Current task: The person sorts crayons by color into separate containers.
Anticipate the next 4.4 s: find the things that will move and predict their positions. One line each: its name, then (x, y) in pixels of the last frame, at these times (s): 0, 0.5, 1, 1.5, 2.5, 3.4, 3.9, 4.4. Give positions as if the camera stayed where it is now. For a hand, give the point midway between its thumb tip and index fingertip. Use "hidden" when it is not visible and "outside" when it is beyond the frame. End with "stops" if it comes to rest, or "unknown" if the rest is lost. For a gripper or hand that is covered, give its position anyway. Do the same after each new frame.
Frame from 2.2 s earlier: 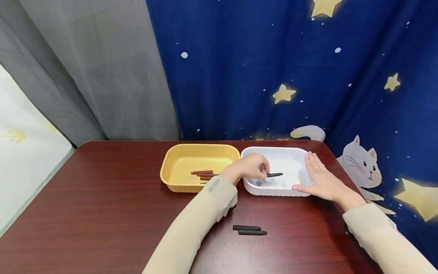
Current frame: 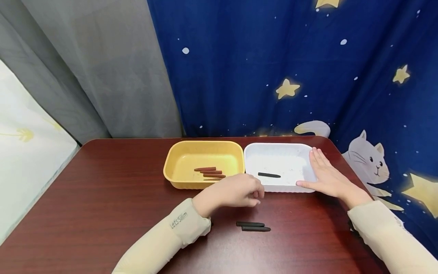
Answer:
black crayon: (250, 224) (250, 224) (254, 224) (255, 222) (272, 197) (276, 171) stops
left hand: (256, 201) (250, 223) (246, 226) (244, 223) (263, 198) (268, 172) stops

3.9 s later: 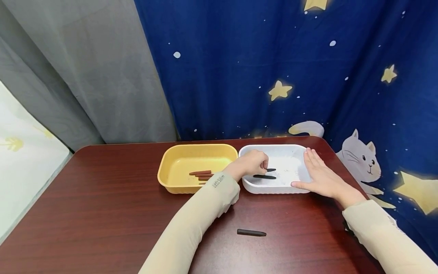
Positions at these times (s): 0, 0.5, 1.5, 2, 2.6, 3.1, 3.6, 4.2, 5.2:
black crayon: (251, 233) (251, 233) (251, 233) (251, 233) (255, 232) (254, 217) (253, 196) (265, 178) (269, 170)
left hand: (262, 172) (261, 172) (257, 200) (249, 233) (246, 236) (244, 220) (246, 198) (257, 180) (263, 172)

